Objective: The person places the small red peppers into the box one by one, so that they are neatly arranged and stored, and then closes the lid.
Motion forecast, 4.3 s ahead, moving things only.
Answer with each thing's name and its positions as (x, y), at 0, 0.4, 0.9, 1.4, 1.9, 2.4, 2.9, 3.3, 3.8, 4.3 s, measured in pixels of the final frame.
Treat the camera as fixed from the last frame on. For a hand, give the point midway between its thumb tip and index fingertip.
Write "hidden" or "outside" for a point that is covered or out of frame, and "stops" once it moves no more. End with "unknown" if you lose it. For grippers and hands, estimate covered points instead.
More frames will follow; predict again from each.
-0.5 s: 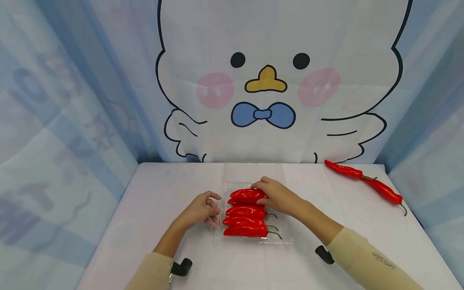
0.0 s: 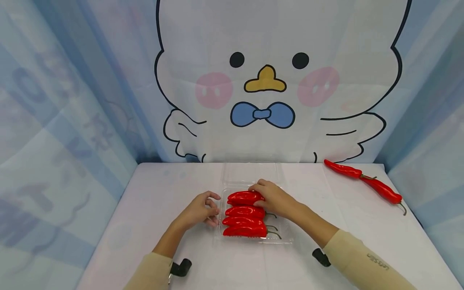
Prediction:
right hand: (253, 199) (252, 199) (251, 198) (251, 198) (251, 198) (258, 195) (276, 190) (295, 184) (320, 177) (338, 172)

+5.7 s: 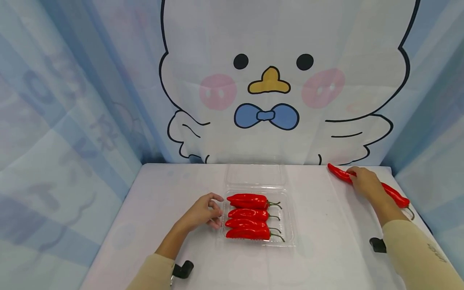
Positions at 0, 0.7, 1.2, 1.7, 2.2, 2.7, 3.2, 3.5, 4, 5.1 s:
red chili pepper: (346, 176) (345, 178) (343, 178) (342, 178) (344, 180) (348, 183) (340, 187) (330, 186) (311, 185) (272, 190)
right hand: (348, 175) (346, 177) (345, 178) (345, 178) (346, 179) (349, 184) (342, 188) (331, 186) (313, 185) (276, 191)

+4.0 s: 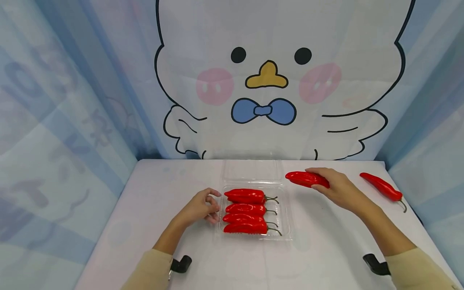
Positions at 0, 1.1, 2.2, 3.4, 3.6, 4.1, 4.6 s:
red chili pepper: (309, 180) (270, 184) (247, 197) (245, 207) stops
right hand: (310, 180) (273, 186) (253, 199) (250, 207) stops

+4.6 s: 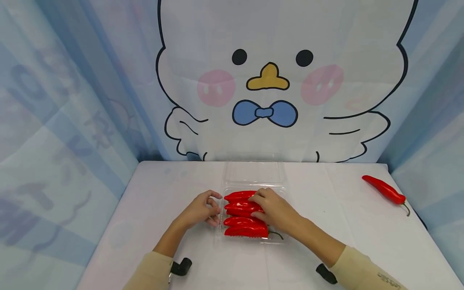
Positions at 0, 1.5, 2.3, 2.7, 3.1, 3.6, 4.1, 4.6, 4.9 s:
right hand: (252, 208) (318, 181) (359, 176) (379, 179) (387, 185) (387, 191) stops

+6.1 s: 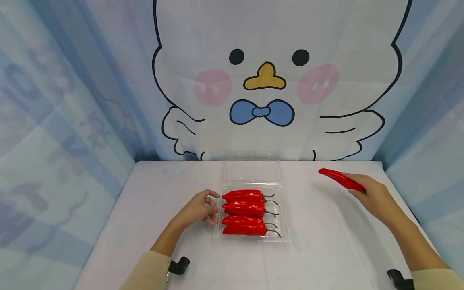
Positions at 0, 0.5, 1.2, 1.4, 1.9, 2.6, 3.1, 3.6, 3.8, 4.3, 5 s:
red chili pepper: (344, 180) (326, 180) (300, 183) (294, 185) (277, 193) (259, 203) (251, 208) (247, 211) (247, 211) (244, 214) (244, 214)
right hand: (346, 184) (330, 183) (306, 187) (299, 188) (281, 196) (263, 205) (256, 209) (254, 210) (253, 211) stops

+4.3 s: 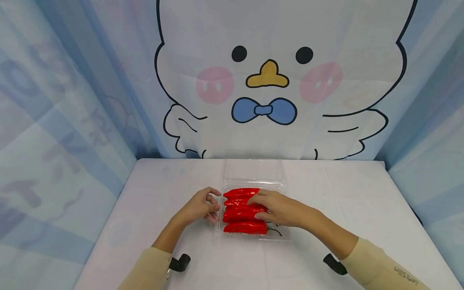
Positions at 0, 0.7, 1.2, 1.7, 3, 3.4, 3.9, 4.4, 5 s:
right hand: (252, 213) (251, 210) (251, 210) (251, 210) (269, 181) (279, 169) (283, 164) stops

